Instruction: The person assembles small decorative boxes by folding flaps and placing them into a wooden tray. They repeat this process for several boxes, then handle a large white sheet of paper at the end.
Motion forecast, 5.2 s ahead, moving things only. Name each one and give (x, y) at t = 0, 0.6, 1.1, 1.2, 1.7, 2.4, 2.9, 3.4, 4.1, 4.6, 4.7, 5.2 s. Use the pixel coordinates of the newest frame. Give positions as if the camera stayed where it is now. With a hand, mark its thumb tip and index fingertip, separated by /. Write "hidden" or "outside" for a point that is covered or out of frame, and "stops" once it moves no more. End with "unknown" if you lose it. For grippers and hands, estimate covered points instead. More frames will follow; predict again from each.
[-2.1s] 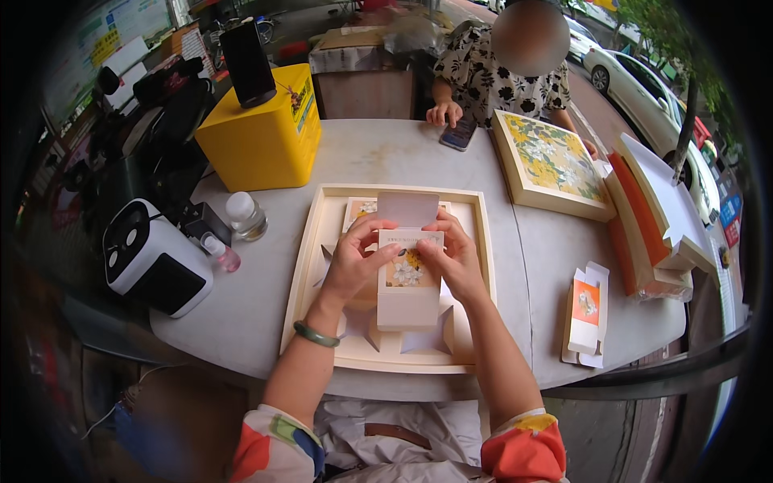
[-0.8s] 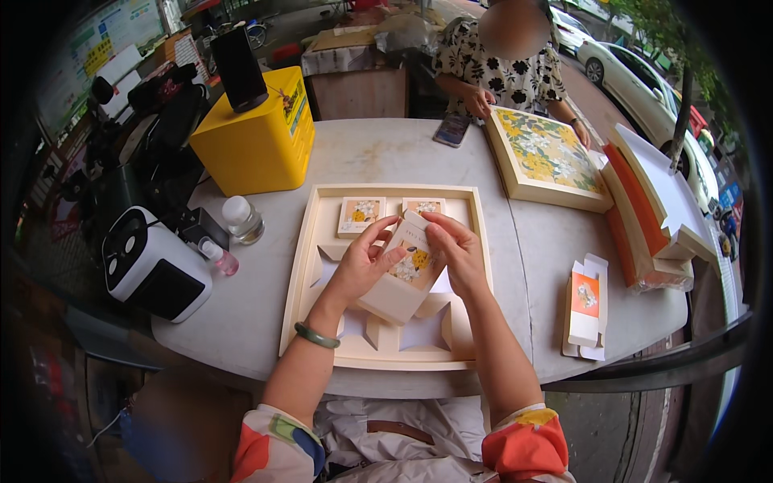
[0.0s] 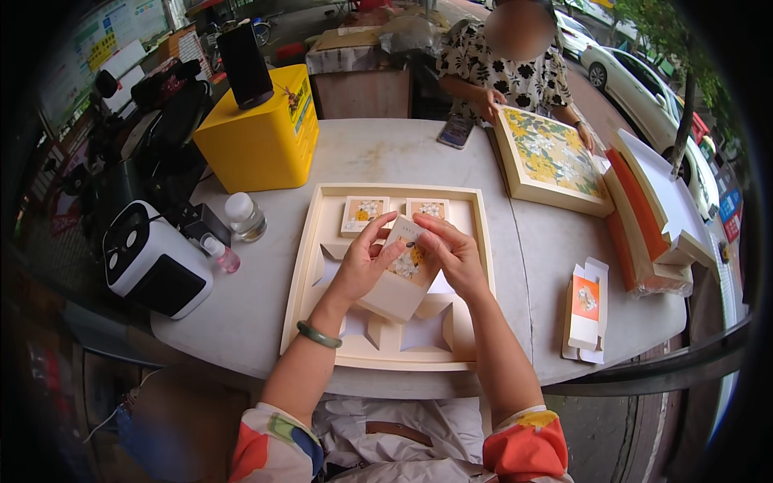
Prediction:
small cream and orange floral box: (405, 266) (403, 254) (414, 225) (419, 226) (411, 243) (413, 258) stops
left hand: (402, 245)/(395, 216) (389, 232)/(389, 216) (358, 216)/(380, 214) (368, 225)/(375, 207) (395, 243)/(384, 199) (395, 256)/(394, 229) (387, 236)/(381, 212) (397, 241)/(387, 206) (414, 257)/(389, 210) (421, 267)/(391, 212) stops
right hand: (422, 237)/(416, 221) (443, 240)/(432, 206) (416, 249)/(432, 216) (417, 244)/(431, 218) (421, 240)/(436, 199) (422, 244)/(430, 235) (432, 231)/(435, 210) (427, 240)/(426, 223) (429, 233)/(422, 222) (432, 235)/(421, 224) (433, 234)/(422, 223) (425, 241)/(413, 227)

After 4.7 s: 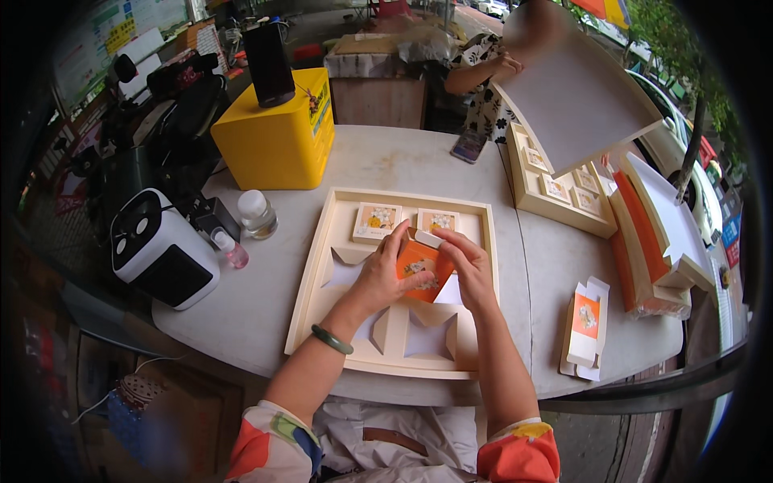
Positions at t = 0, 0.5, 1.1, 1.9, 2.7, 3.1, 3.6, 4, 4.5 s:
small cream and orange floral box: (422, 267) (419, 265) (411, 248) (416, 231) (425, 233) (427, 231) (418, 240) (402, 244) (355, 257)
left hand: (431, 277)/(404, 220) (428, 273)/(399, 219) (421, 257)/(387, 204) (384, 236)/(385, 215) (360, 220)/(366, 213) (411, 254)/(394, 215) (424, 276)/(395, 208) (413, 273)/(389, 208) (364, 280)/(341, 230)
right hand: (445, 245)/(434, 234) (436, 251)/(426, 236) (427, 258)/(446, 215) (451, 252)/(464, 213) (456, 233)/(456, 218) (455, 236)/(463, 213) (440, 250)/(457, 215) (428, 255)/(448, 219) (436, 249)/(453, 220)

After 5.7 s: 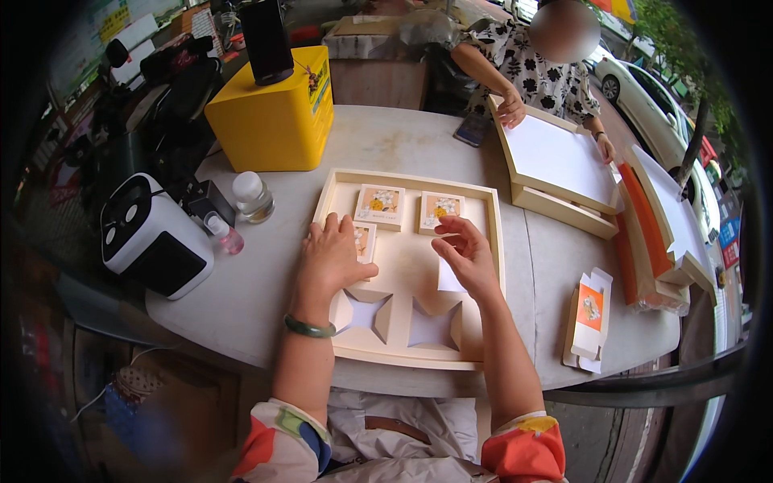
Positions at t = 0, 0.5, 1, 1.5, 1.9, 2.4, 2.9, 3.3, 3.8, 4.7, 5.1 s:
small cream and orange floral box: (589, 313) (589, 313) (589, 313) (589, 313) (589, 313) (589, 313) (589, 313) (589, 313) (581, 318) (408, 215) (411, 239)
left hand: (366, 270)/(345, 223) (370, 268)/(345, 220) (381, 231)/(356, 200) (377, 237)/(353, 210) (374, 238)/(351, 210) (374, 244)/(351, 211) (376, 246)/(353, 212) (370, 243)/(349, 208) (371, 244)/(351, 209) (362, 208)/(369, 202) (387, 228)/(395, 231)
right hand: (434, 241)/(439, 222) (435, 242)/(439, 223) (435, 242)/(437, 224) (431, 248)/(433, 230) (427, 250)/(429, 233) (424, 252)/(426, 235) (433, 243)/(436, 225) (522, 253)/(532, 238) (570, 324)/(595, 301) (441, 234)/(436, 205) (435, 230)/(428, 227)

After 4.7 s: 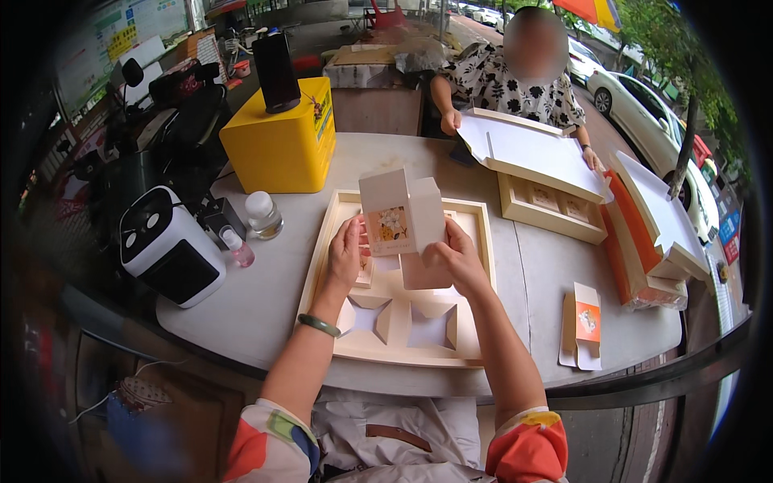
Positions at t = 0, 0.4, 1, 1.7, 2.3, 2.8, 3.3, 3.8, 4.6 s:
small cream and orange floral box: (402, 228) (405, 249) (403, 248) (399, 246) (406, 257) (407, 260) (408, 252) (411, 248) (416, 264)
left hand: (361, 224)/(368, 219) (384, 241)/(392, 244) (376, 232)/(388, 238) (368, 230)/(373, 240) (390, 249)/(401, 245) (384, 239)/(391, 234) (389, 231)/(381, 223) (405, 238)/(389, 208) (410, 251)/(404, 238)
right hand: (432, 244)/(428, 219) (428, 241)/(422, 240) (427, 244)/(418, 248) (432, 243)/(417, 250) (415, 256)/(435, 229) (419, 254)/(411, 260) (431, 243)/(416, 253) (432, 246)/(448, 213) (434, 249)/(437, 242)

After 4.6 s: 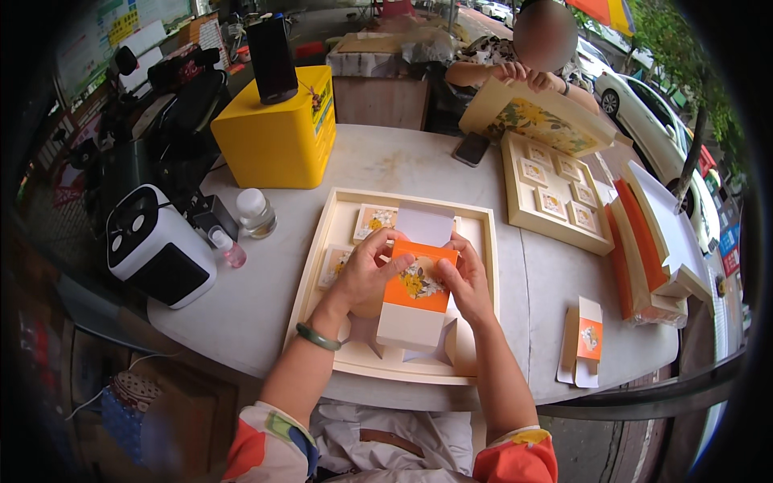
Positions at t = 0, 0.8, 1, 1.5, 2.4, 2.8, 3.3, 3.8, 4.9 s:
small cream and orange floral box: (418, 278) (411, 277) (409, 279) (412, 292) (415, 287) (416, 287) (414, 286) (413, 288) (419, 254)
left hand: (411, 261)/(406, 245) (403, 250)/(403, 230) (397, 239)/(405, 227) (417, 263)/(408, 232) (431, 293)/(413, 235) (430, 291)/(411, 235) (429, 278)/(417, 234) (422, 268)/(414, 235) (376, 225)/(392, 216)
right hand: (438, 260)/(441, 252) (441, 256)/(438, 242) (437, 258)/(436, 242) (437, 257)/(426, 249) (443, 253)/(432, 243) (439, 256)/(429, 248) (442, 255)/(430, 249) (430, 268)/(424, 250) (429, 264)/(439, 242)

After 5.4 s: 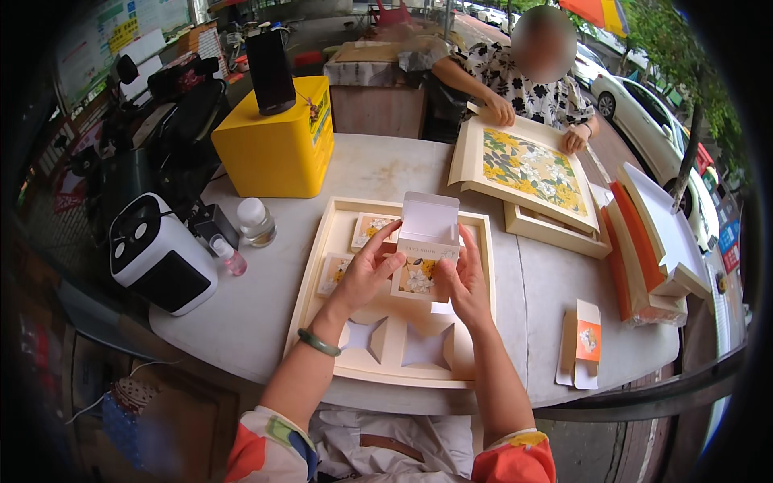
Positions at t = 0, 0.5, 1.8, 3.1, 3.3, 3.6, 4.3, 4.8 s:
small cream and orange floral box: (424, 268) (424, 273) (423, 278) stops
left hand: (404, 256)/(397, 222) (412, 265)/(405, 226) (410, 272)/(409, 243) (407, 260)/(403, 235) (412, 268)/(407, 238) (418, 277)/(405, 238) (424, 286)/(412, 240) (422, 287)/(412, 239)
right hand: (441, 260)/(459, 225) (441, 262)/(451, 228) (439, 265)/(440, 246) (427, 276)/(436, 257) (426, 282)/(434, 268) (440, 262)/(433, 247) (444, 260)/(433, 249) (440, 265)/(429, 248)

